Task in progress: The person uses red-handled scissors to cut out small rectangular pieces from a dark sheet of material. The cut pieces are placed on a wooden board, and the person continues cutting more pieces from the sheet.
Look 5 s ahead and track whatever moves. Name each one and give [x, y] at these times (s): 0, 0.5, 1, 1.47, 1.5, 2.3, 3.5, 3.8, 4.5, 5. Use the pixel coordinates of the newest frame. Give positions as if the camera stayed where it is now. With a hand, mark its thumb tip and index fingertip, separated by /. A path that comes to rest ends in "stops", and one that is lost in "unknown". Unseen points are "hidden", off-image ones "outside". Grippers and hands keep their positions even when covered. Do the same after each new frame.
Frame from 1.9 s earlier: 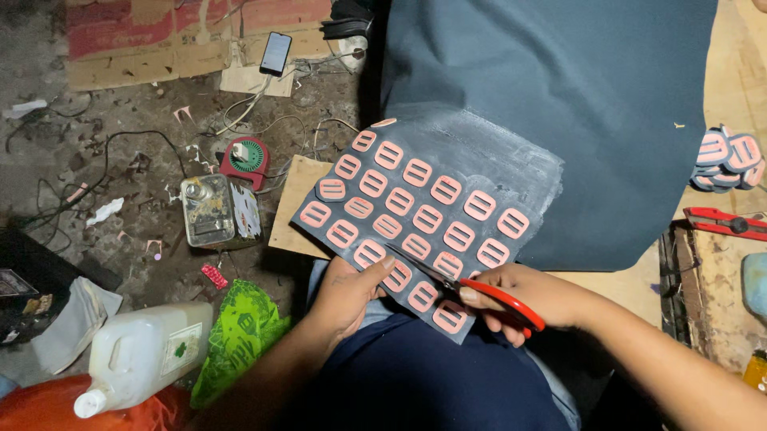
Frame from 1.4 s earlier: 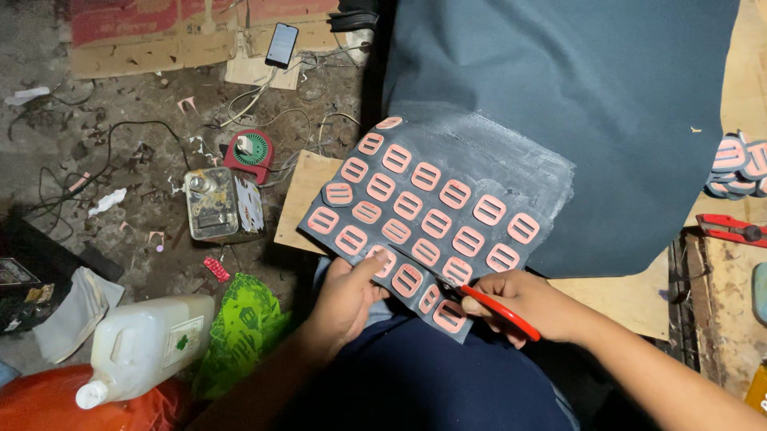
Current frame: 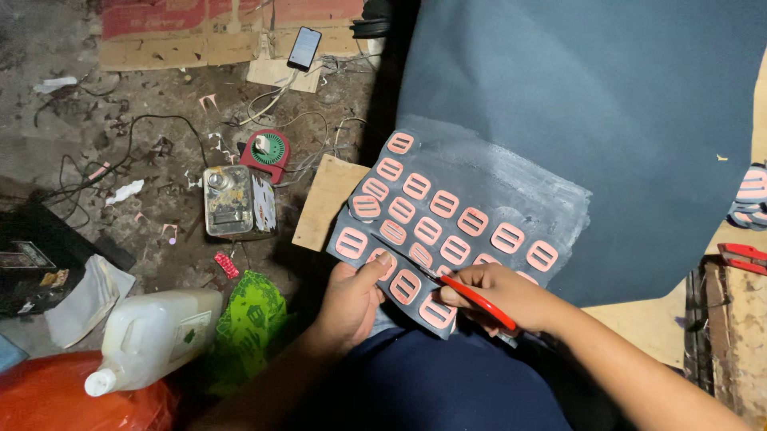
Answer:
red-handled scissors: [453, 287] [449, 285] [448, 282] [438, 273] [438, 273] [422, 264] [731, 183] [757, 221] [691, 336] [586, 404]
large dark sheet with pink buckles: [539, 162] [541, 157] [541, 158] [538, 157] [537, 157] [551, 143] [551, 143] [551, 143] [551, 143] [558, 175]
dark strip with six pink buckles: [413, 293] [410, 295] [408, 300] [406, 299] [406, 299] [390, 291] [390, 272] [469, 279] [641, 88] [641, 88]
small cut piece with one pink buckle: [364, 207] [364, 207] [364, 207] [364, 207] [364, 207] [364, 207] [712, 178] outside stops
left hand: [384, 259]/[393, 244] [358, 239]/[368, 225] [356, 240]/[366, 225] [356, 242]/[367, 227] [356, 242]/[367, 227] [337, 243]/[344, 230] [367, 248]/[379, 238] [494, 288]/[498, 302] [528, 81]/[514, 97] [440, 321]/[457, 290]
right hand: [441, 294]/[450, 311] [437, 291]/[445, 309] [439, 289]/[454, 306] [428, 276]/[441, 296] [428, 276]/[442, 296] [411, 278]/[435, 277] [679, 179]/[683, 179] [713, 218]/[722, 215] [658, 330]/[671, 326] [570, 415]/[570, 407]

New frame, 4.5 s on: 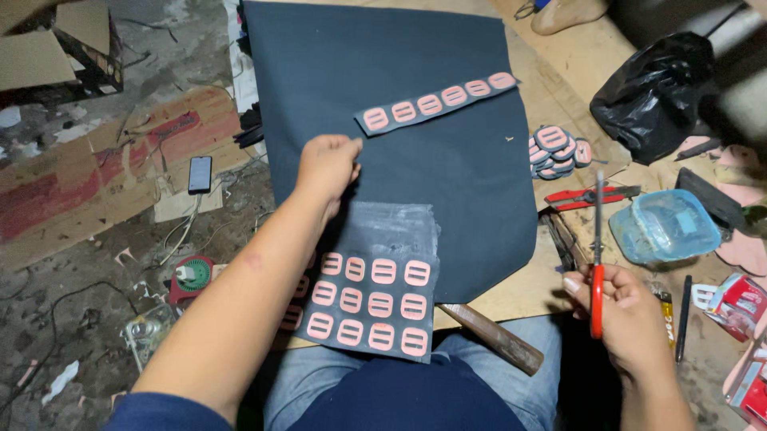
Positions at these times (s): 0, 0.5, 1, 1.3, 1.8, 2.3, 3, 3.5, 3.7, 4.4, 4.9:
red-handled scissors: [597, 275] [542, 381] [527, 357] [508, 349] [509, 349] [505, 360] [487, 358] [477, 353] [477, 351] [456, 352] [446, 354]
large dark sheet with pink buckles: [386, 177] [386, 207] [387, 216] [389, 217] [390, 217] [388, 218] [390, 218] [388, 216] [385, 214] stops
left hand: [363, 137]/[361, 153] [381, 368]/[381, 332] [401, 358]/[409, 344] [403, 361]/[410, 347] [393, 361]/[379, 357] [382, 350]/[393, 333] [386, 357]/[390, 344] [389, 354]/[394, 341] [362, 342]/[364, 315] [352, 343]/[348, 311] [346, 342]/[340, 311]
right hand: [571, 283]/[582, 274] [531, 400]/[535, 391] [516, 371]/[542, 379] [495, 361]/[526, 373] [501, 361]/[521, 374] [505, 367]/[511, 379] [486, 368]/[493, 375] [473, 361]/[482, 370] [472, 362]/[488, 370] [448, 364]/[482, 353] [441, 367]/[471, 362]

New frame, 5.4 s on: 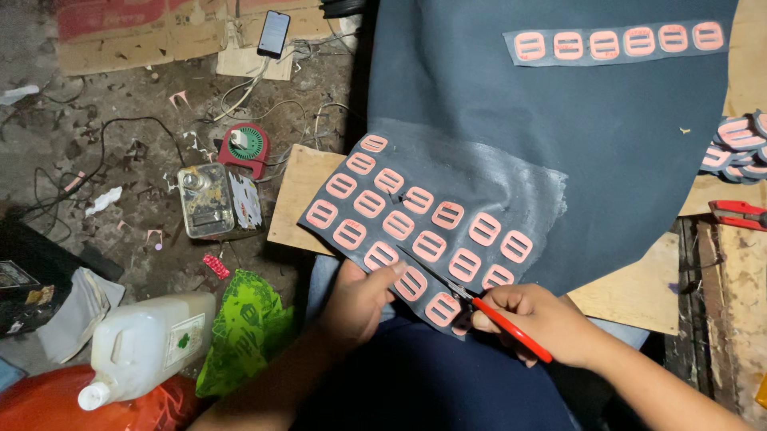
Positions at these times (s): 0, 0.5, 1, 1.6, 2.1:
red-handled scissors: [484, 309] [473, 303] [468, 301] [466, 292] [453, 279]
left hand: [397, 266]/[400, 233] [394, 263]/[394, 226] [382, 256]/[387, 225] [369, 247]/[366, 209] [371, 254]/[370, 216]
right hand: [475, 319]/[486, 333] [467, 312]/[477, 325] [456, 308]/[469, 327] [454, 300]/[466, 315] [441, 286]/[456, 307]

